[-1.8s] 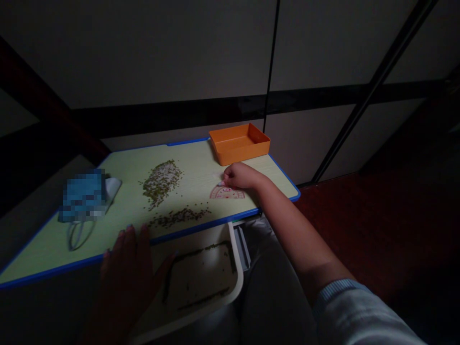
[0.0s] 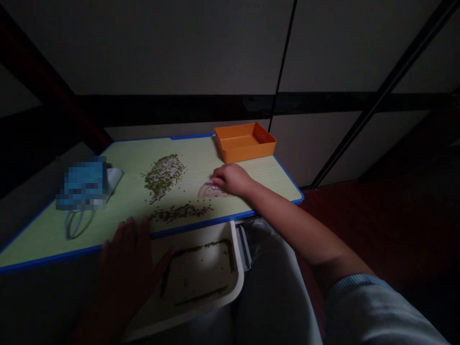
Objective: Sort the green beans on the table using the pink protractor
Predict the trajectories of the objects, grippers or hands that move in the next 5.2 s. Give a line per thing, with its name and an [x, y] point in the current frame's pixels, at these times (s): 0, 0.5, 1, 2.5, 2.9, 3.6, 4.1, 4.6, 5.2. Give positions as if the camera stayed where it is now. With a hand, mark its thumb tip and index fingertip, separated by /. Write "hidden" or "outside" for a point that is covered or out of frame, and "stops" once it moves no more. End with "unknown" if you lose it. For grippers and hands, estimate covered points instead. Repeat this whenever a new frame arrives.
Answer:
pink translucent protractor: [213, 191] [220, 196] [226, 200] [229, 183] [224, 188] [227, 199] stops
right hand: [210, 182]/[215, 183] [214, 187]/[220, 190] [218, 191]/[227, 193] [232, 171]/[237, 176] [223, 177]/[228, 181] [225, 187]/[231, 191] stops

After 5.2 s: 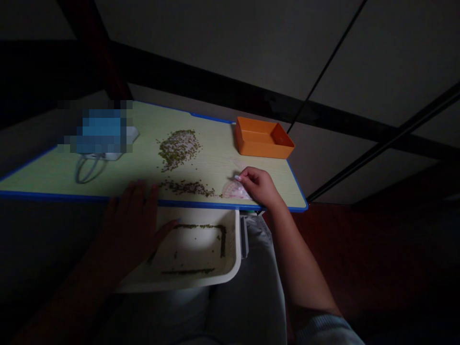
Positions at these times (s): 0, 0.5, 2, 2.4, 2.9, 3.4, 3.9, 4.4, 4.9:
pink translucent protractor: [236, 191] [232, 186] [237, 194] [237, 190] [236, 194] [236, 193] [227, 195] [227, 193] [228, 189]
right hand: [236, 177]/[240, 183] [234, 174]/[238, 181] [236, 180]/[239, 186] [237, 178]/[240, 183] [235, 181]/[238, 185] [235, 180]/[238, 185] [227, 183]/[237, 189] [228, 182]/[238, 188] [232, 178]/[240, 186]

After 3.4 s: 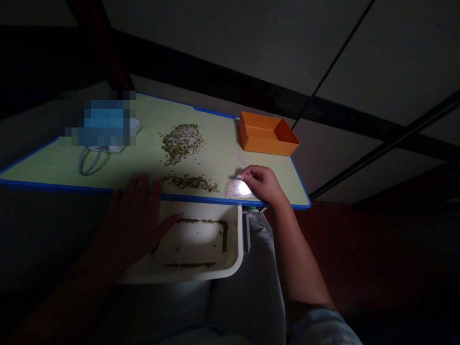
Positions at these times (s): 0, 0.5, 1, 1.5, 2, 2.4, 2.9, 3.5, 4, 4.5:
pink translucent protractor: [239, 189] [230, 190] [230, 189] [231, 185] [232, 182] [230, 179] [239, 163] [225, 175] [218, 153] [238, 153]
right hand: [238, 176]/[242, 180] [231, 179]/[240, 184] [231, 177]/[241, 184] [235, 174]/[243, 181] [238, 171]/[242, 178] [237, 170]/[243, 175] [244, 155]/[251, 159] [233, 165]/[237, 172] [222, 148]/[230, 151] [238, 146]/[249, 151]

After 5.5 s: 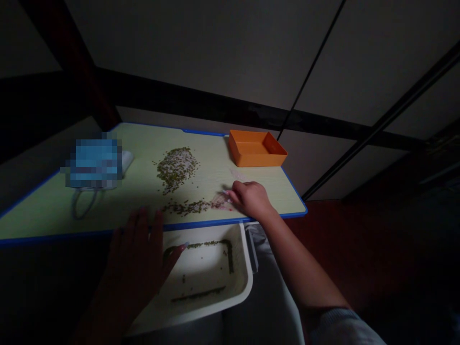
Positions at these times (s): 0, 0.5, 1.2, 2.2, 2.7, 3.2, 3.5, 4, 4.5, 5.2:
pink translucent protractor: [224, 201] [243, 193] [242, 195] [240, 184] [238, 191] [244, 201] [248, 203] [242, 203] [238, 200] [241, 194]
right hand: [227, 192]/[234, 192] [248, 183]/[254, 185] [248, 187]/[253, 189] [248, 177]/[252, 180] [243, 182]/[248, 188] [245, 191]/[251, 197] [248, 193]/[256, 198] [245, 193]/[252, 200] [241, 190]/[248, 198] [246, 184]/[251, 192]

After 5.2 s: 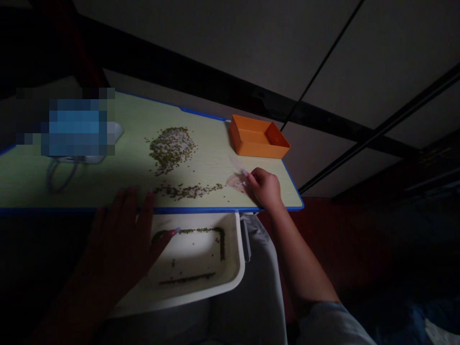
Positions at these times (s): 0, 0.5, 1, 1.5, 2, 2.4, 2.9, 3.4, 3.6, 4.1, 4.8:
pink translucent protractor: [238, 183] [235, 189] [235, 183] [235, 181] [239, 169] [233, 178] [236, 183] [229, 182] [234, 186] [231, 182] [235, 190]
right hand: [245, 173]/[249, 182] [239, 179]/[245, 188] [241, 174]/[246, 183] [244, 172]/[248, 179] [245, 164]/[250, 167] [238, 169]/[243, 173] [239, 173]/[244, 179] [234, 172]/[240, 177] [234, 175]/[240, 180] [235, 172]/[240, 178] [236, 179]/[242, 186]

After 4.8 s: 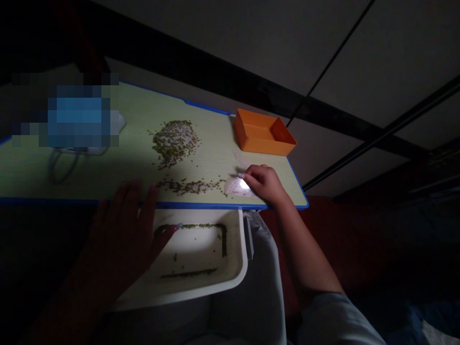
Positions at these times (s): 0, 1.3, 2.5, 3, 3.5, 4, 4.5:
pink translucent protractor: [239, 186] [241, 189] [237, 187] [238, 191] [237, 194] stops
right hand: [240, 175]/[246, 182] [242, 178]/[250, 185] [240, 176]/[246, 184] [239, 179]/[246, 187] [238, 182]/[244, 190] stops

